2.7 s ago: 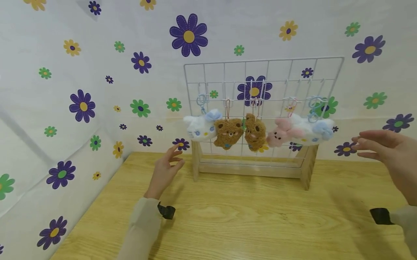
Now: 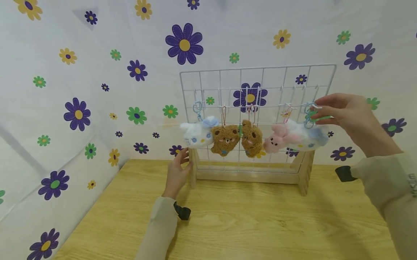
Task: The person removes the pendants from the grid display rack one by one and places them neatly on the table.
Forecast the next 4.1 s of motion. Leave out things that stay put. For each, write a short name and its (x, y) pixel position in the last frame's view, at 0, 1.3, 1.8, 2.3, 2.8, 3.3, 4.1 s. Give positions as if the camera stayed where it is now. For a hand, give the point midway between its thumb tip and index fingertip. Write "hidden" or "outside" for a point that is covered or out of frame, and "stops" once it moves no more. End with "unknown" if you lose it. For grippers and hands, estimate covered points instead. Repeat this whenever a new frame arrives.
white cat plush pendant with blue bow: (308, 136) (312, 139) (313, 144) (320, 154) (321, 164) (323, 171) (329, 184)
right hand: (310, 107) (317, 109) (321, 114) (324, 123) (327, 133) (327, 141) (333, 154)

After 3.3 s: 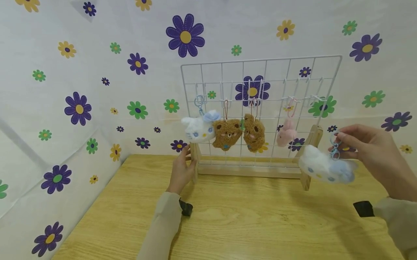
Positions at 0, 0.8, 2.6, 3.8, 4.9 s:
white cat plush pendant with blue bow: (326, 166) (332, 179) hidden hidden (339, 220)
right hand: (331, 136) (336, 149) unknown

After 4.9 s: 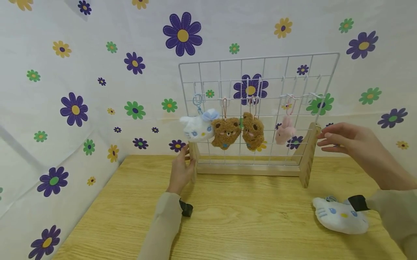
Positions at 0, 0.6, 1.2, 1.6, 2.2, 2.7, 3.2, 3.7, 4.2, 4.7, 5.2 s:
pink bunny plush pendant: (285, 131) (285, 131) (285, 131) (285, 131) (286, 132) (286, 140) (289, 143) (286, 144) (291, 155) (296, 167) (296, 174)
right hand: (320, 133) (311, 119) (300, 113) (296, 110) (290, 106) (291, 107) (297, 108) (297, 111) (299, 120) (301, 129) (302, 139)

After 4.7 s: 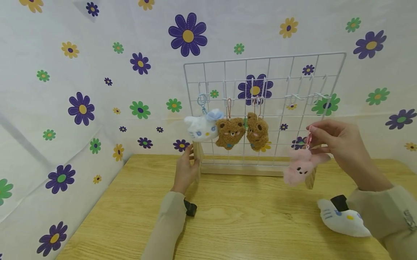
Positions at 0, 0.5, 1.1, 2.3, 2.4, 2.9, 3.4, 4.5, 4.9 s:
pink bunny plush pendant: (301, 168) (301, 174) (309, 184) (314, 205) (314, 207) (313, 216) (309, 221) (297, 218) (297, 218)
right hand: (307, 130) (307, 140) (311, 146) (305, 165) (305, 167) (302, 176) (296, 183) (293, 162) (292, 150)

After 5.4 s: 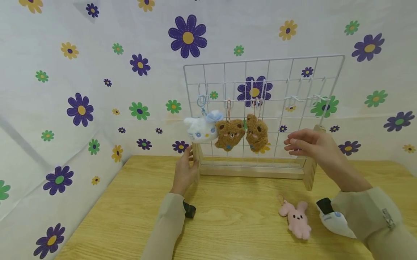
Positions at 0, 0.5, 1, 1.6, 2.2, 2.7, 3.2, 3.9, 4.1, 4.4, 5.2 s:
brown bear plush pendant: (257, 134) (257, 134) (257, 134) (257, 134) (257, 134) (257, 134) (255, 134) (260, 138) (263, 140) (264, 140) (271, 154)
right hand: (288, 139) (284, 131) (278, 123) (271, 117) (265, 113) (260, 113) (257, 115) (262, 110) (262, 109) (263, 109) (267, 123)

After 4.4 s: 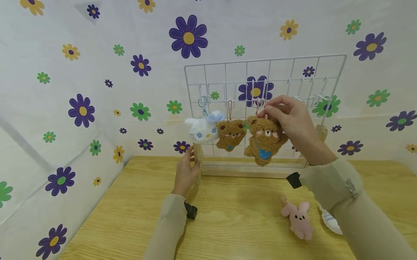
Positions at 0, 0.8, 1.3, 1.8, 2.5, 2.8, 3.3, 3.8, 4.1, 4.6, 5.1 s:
brown bear plush pendant: (265, 140) (272, 155) (275, 159) (278, 168) (280, 175) (280, 178) (281, 185) (283, 191) (279, 198) (276, 205) (277, 211)
right hand: (264, 109) (269, 123) (271, 129) (273, 136) (274, 144) (275, 147) (276, 153) (276, 159) (273, 167) (269, 176) (270, 183)

